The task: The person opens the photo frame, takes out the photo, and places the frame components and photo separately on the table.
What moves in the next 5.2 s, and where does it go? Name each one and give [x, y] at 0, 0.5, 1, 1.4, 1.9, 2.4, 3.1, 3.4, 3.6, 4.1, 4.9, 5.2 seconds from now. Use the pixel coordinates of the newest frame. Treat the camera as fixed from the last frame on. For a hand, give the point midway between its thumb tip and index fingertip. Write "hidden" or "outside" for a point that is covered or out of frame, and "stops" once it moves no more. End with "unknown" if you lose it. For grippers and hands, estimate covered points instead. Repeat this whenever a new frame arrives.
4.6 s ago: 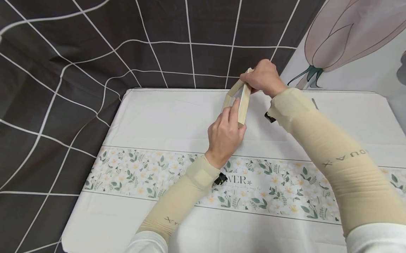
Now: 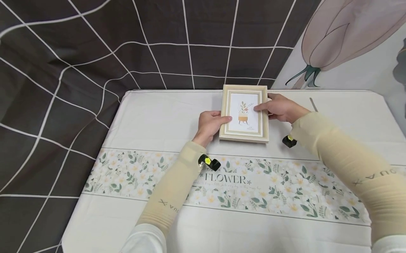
cream wooden photo frame: hidden [240, 114] [237, 116] [238, 116] [238, 117] [239, 118] [238, 117] [238, 117] [239, 117] [237, 115] [225, 109] [215, 109]

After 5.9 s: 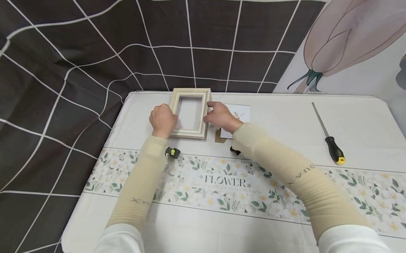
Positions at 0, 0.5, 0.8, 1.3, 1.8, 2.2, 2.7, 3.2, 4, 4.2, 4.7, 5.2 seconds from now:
cream wooden photo frame: [190, 113] [180, 113] [178, 116] stops
white photo of a potted plant: [237, 117] [237, 117] [237, 117] [237, 117] [237, 117] [237, 117] [237, 117] [237, 124] [237, 123] [239, 123] [242, 123] [245, 124]
left hand: [174, 114] [162, 115] [161, 117] [163, 119] [167, 106] [194, 96] [222, 114] [233, 121] [235, 124] [235, 124] [235, 126] [237, 128]
right hand: [209, 110] [195, 112] [192, 114] [192, 116] [205, 109] [219, 107] [226, 116] [233, 124] [238, 128] [239, 128] [243, 129] [248, 129]

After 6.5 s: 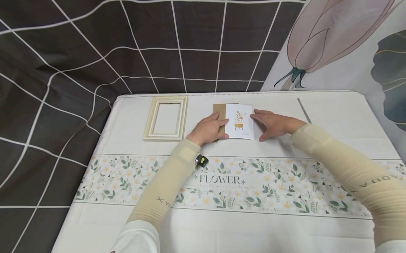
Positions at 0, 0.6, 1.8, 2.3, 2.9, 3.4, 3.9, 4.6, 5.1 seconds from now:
left hand: [232, 128] [231, 128] [231, 128] [231, 128] [227, 121] [222, 118] [224, 123] [224, 126] unknown
right hand: [258, 128] [271, 127] [285, 125] [278, 119] [245, 121] [231, 124] [231, 126] unknown

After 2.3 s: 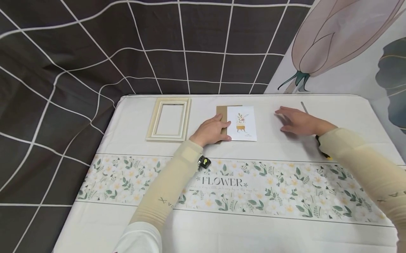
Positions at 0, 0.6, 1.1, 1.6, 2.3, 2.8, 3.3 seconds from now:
white photo of a potted plant: [242, 123] [240, 123] [239, 123] [240, 123] [245, 123] [248, 122] [252, 122]
left hand: [234, 130] [230, 123] [225, 120] [227, 125] [228, 128] unknown
right hand: [281, 121] [248, 123] [234, 126] [234, 128] unknown

